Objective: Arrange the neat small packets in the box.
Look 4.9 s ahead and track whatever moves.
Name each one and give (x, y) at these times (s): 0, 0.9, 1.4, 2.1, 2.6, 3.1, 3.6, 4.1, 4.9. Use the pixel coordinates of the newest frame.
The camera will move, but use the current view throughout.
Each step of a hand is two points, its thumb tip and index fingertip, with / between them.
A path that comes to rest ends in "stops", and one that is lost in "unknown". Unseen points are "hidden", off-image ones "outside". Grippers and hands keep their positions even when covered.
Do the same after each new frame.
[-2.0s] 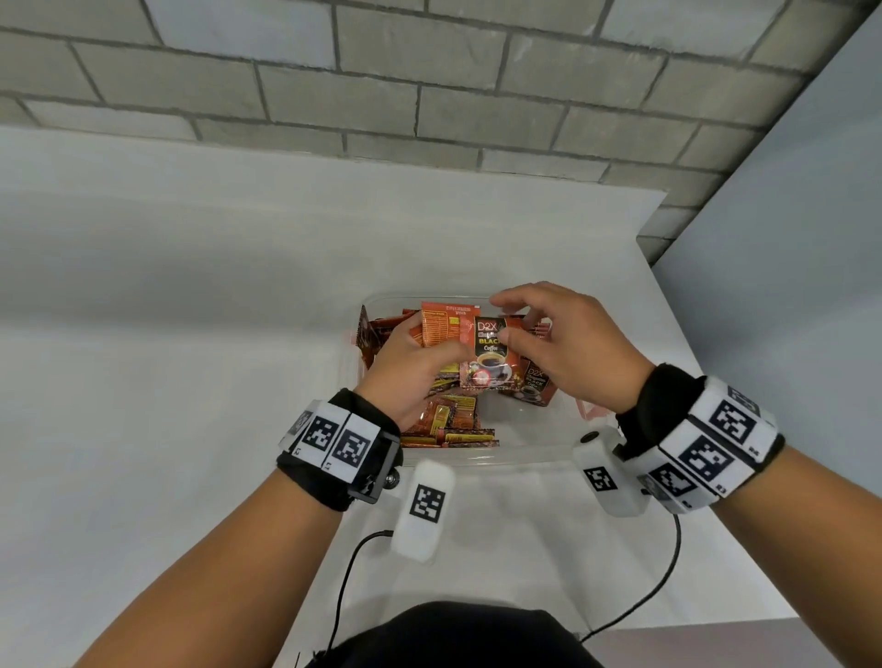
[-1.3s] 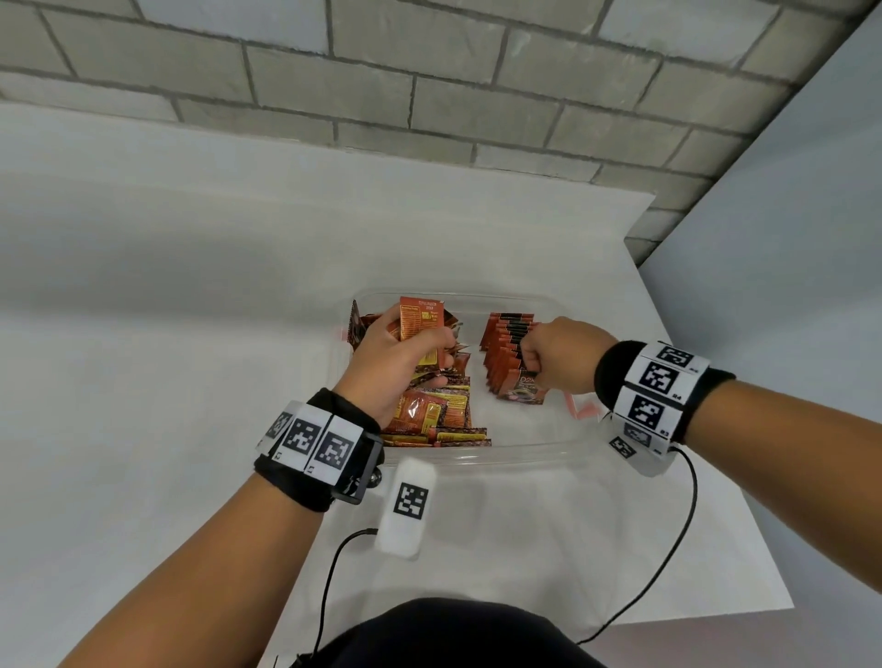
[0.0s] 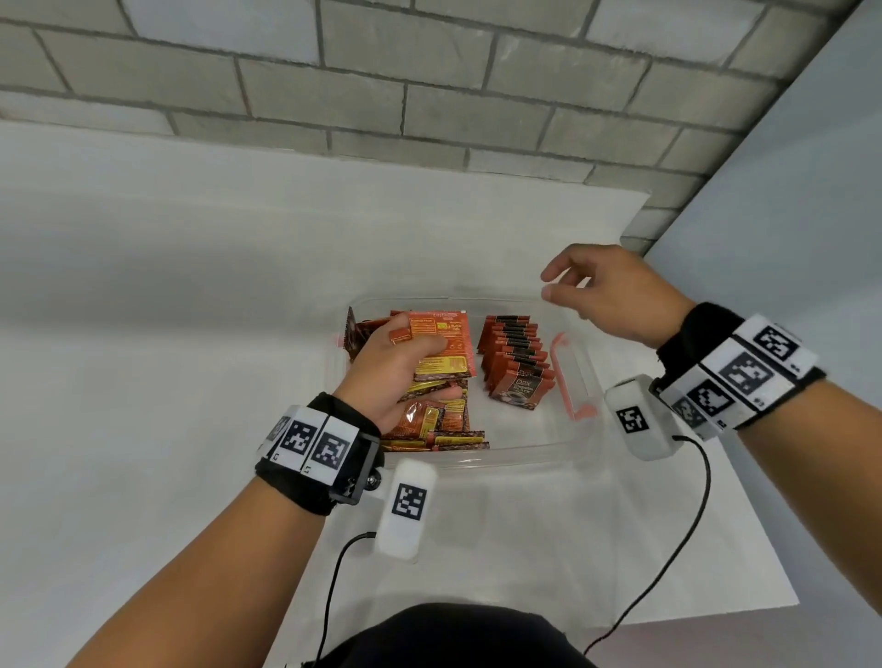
orange and black coffee packet: (440, 344) (478, 343) (475, 332) (527, 389) (517, 395) (523, 395) (532, 395) stops
orange and black coffee packet: hidden (430, 355) (439, 371) (421, 368) (418, 367) (418, 370) (449, 359) (491, 335) (507, 325)
left hand: (451, 338)/(453, 322) (464, 345)/(459, 316) (473, 340)/(470, 318) (441, 318)/(437, 317) (438, 319)/(436, 316) (440, 319)/(440, 316) (460, 348)/(459, 330) (449, 308)/(476, 347) (506, 346)/(504, 331)
right hand: (539, 289)/(541, 281) (494, 324)/(485, 296) (491, 323)/(477, 305) (533, 368)/(521, 369) (544, 379)/(534, 389) (538, 372)/(538, 372) (488, 330)/(484, 307) (509, 332)/(524, 327) (530, 327)/(521, 302)

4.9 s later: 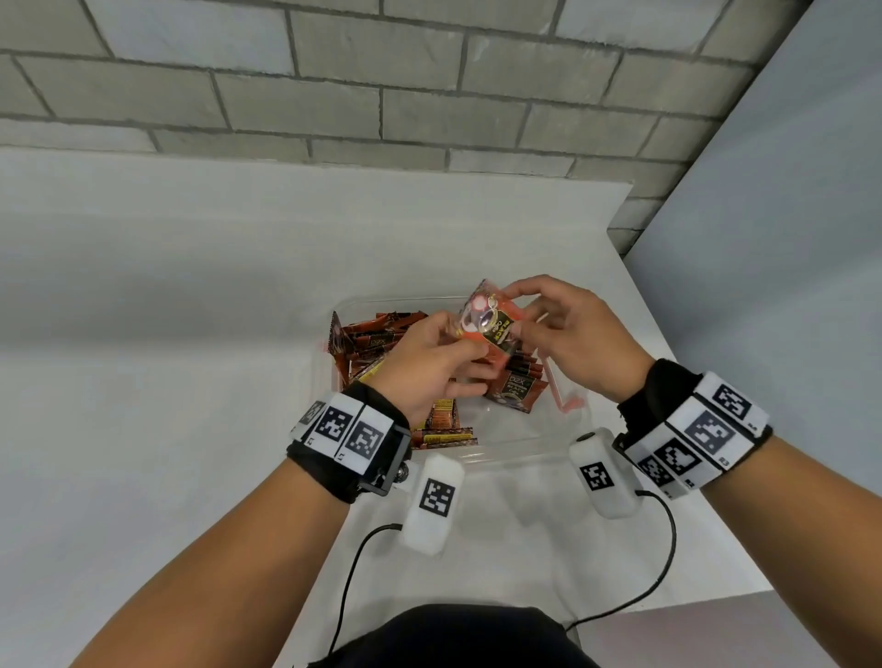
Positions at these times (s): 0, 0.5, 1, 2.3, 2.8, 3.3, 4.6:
orange and black coffee packet: (488, 321) (511, 357) (510, 396) (515, 402) (514, 389) (518, 391) (520, 401)
left hand: (488, 342)/(486, 327) (482, 314)/(478, 317) (480, 316)/(474, 334) (490, 327)/(496, 340) (492, 324)/(503, 341) (493, 333)/(498, 359) (498, 329)/(515, 348)
right hand: (511, 322)/(499, 297) (524, 351)/(519, 346) (533, 385)/(532, 387) (533, 356)/(536, 333) (528, 396)/(528, 413) (544, 351)/(537, 373) (521, 364)/(528, 388)

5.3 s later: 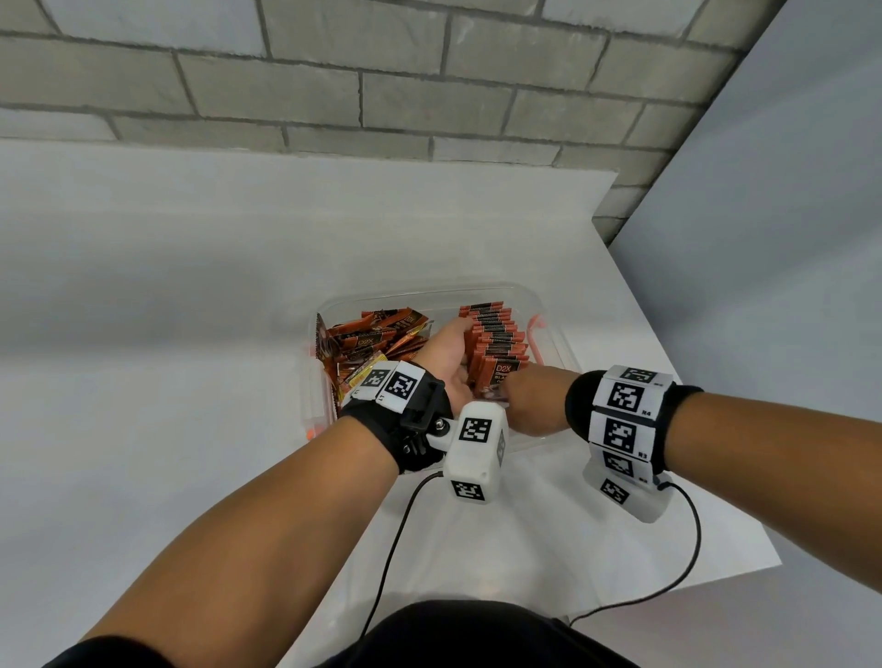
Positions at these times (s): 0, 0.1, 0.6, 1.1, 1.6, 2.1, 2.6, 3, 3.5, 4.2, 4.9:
left hand: (482, 325)/(496, 354) (485, 322)/(494, 356) (488, 320)/(494, 353) (490, 320)/(484, 356) (489, 320)/(485, 359) (482, 311)/(503, 339) (467, 292)/(477, 337) (466, 293)/(479, 331) (475, 288)/(485, 324) (494, 305)/(504, 341) (497, 306)/(508, 348)
right hand: (500, 410)/(515, 419) (498, 411)/(511, 416) (499, 407)/(515, 413) (502, 406)/(517, 415) (506, 401)/(514, 408) (502, 404)/(499, 405) (500, 405)/(497, 406) (501, 403)/(499, 406) (502, 405)/(499, 407) (501, 407)/(503, 412) (505, 397)/(499, 403)

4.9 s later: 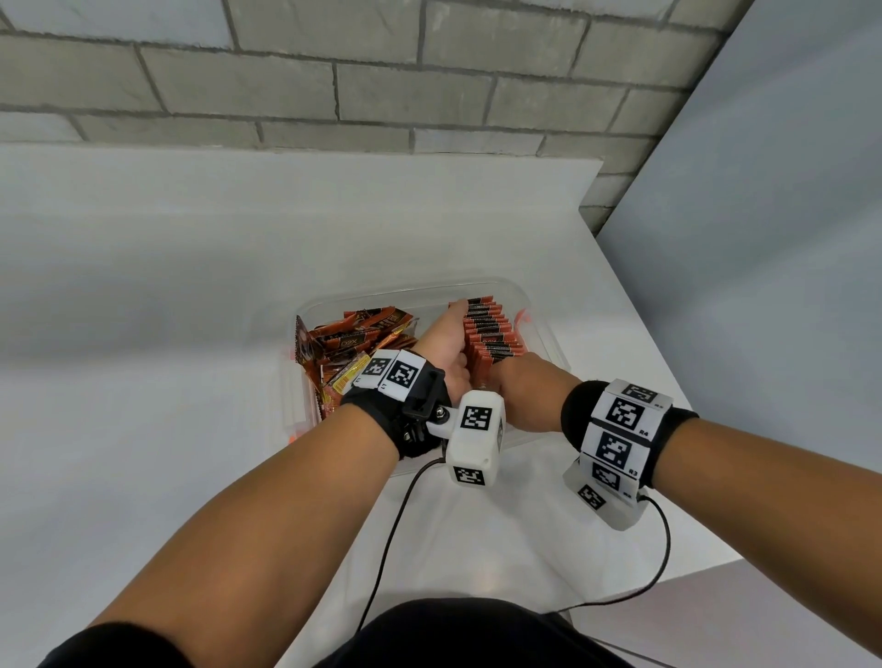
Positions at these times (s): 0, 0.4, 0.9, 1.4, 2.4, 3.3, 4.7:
bunch of orange coffee packets: hidden hidden hidden (392, 415) (366, 413) (385, 403) (367, 321)
left hand: (481, 302)/(495, 344) (480, 299)/(490, 333) (476, 304)/(495, 336) (361, 252)/(387, 271) (296, 396)/(292, 370) (235, 337)/(232, 329) (396, 338)/(395, 315)
right hand: (492, 395)/(486, 401) (500, 390)/(509, 404) (507, 374)/(510, 397) (529, 338)/(518, 341) (408, 424)/(397, 410) (392, 388)/(379, 375) (442, 298)/(436, 286)

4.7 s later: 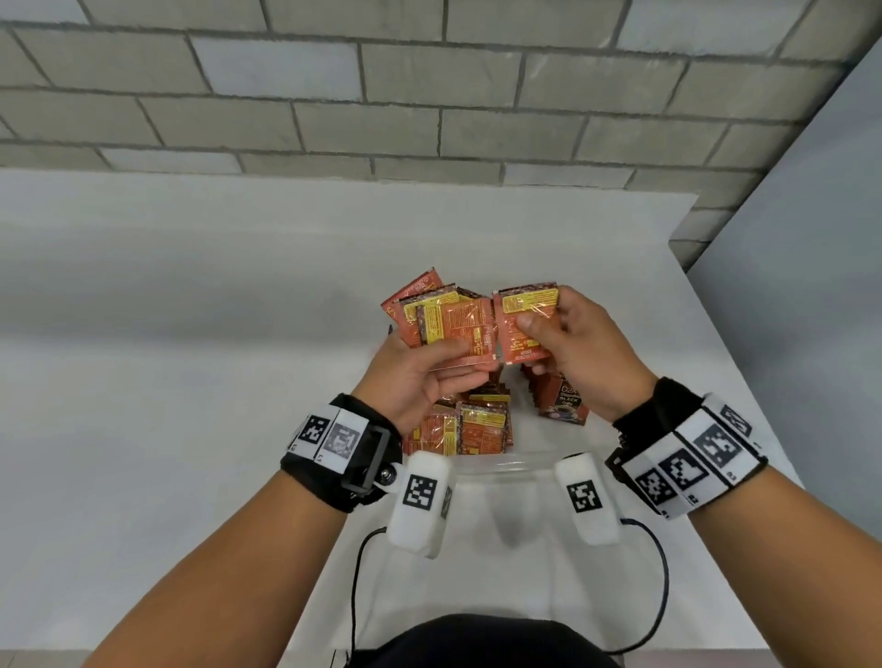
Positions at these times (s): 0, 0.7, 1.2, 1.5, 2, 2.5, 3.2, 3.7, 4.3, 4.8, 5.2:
bunch of orange coffee packets: (449, 325) (471, 348) (477, 354) (473, 356) (499, 355) (494, 364) (491, 366) (476, 368) (488, 362) (463, 351) (467, 358)
orange and black coffee packet: (528, 324) (537, 351) (517, 365) (516, 371) (537, 358) (500, 368) (499, 366) (525, 327) (529, 376) (567, 404) (562, 408)
orange and black coffee packet: hidden hidden hidden hidden hidden hidden hidden (479, 370) (488, 362) (466, 351) (470, 358)
left hand: (472, 344)/(473, 326) (461, 345)/(470, 336) (466, 350)/(474, 335) (474, 355)/(474, 344) (469, 325)/(506, 336) (496, 341)/(520, 342) (510, 361)/(519, 341) (475, 322)/(504, 336) (522, 382)/(532, 331) (490, 336)/(490, 318) (493, 341)/(493, 320)
right hand: (518, 313)/(513, 302) (524, 338)/(523, 322) (505, 351)/(503, 333) (504, 359)/(502, 332) (526, 343)/(516, 327) (481, 353)/(478, 316) (497, 364)/(509, 288) (542, 340)/(552, 334) (537, 346)/(521, 313) (593, 388)/(585, 396) (591, 387)/(584, 392)

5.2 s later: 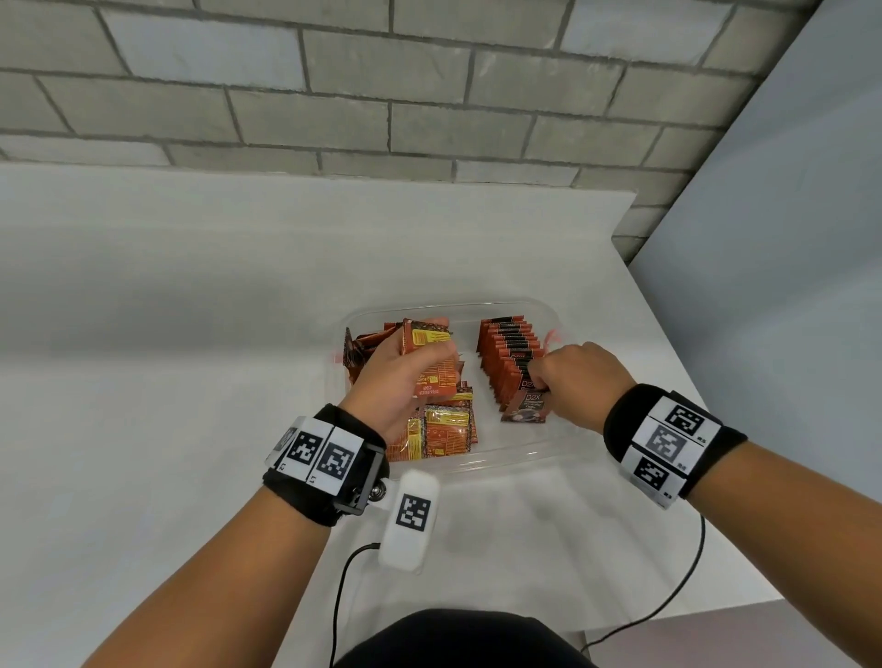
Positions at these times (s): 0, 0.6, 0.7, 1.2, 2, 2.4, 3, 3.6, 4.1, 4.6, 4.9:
bunch of orange coffee packets: (430, 359) (458, 367) (461, 367) (434, 358) (447, 346) (444, 353) (446, 357) (461, 363) (439, 350) (461, 348) (444, 345)
orange and black coffee packet: (433, 359) (477, 367) (483, 367) (482, 347) (526, 379) (529, 407) (529, 401) (535, 406) (535, 406) (535, 406) hidden
orange and black coffee packet: hidden hidden hidden (435, 359) (449, 346) (447, 353) (449, 358) (483, 366) (481, 347) (503, 359) (533, 411)
left hand: (455, 341)/(454, 319) (480, 364)/(487, 348) (487, 366)/(494, 348) (460, 332)/(476, 331) (480, 332)/(478, 321) (473, 341)/(472, 327) (472, 347)/(470, 332) (483, 354)/(487, 341) (469, 330)/(480, 333) (494, 362)/(498, 330) (476, 331)/(468, 318)
right hand: (549, 380)/(543, 386) (509, 351)/(502, 327) (497, 357)/(487, 318) (505, 362)/(509, 359) (542, 368)/(535, 364) (553, 395)/(551, 397) (547, 386)/(533, 370) (509, 339)/(502, 312) (492, 377)/(498, 363) (511, 345)/(497, 315) (541, 400)/(539, 397)

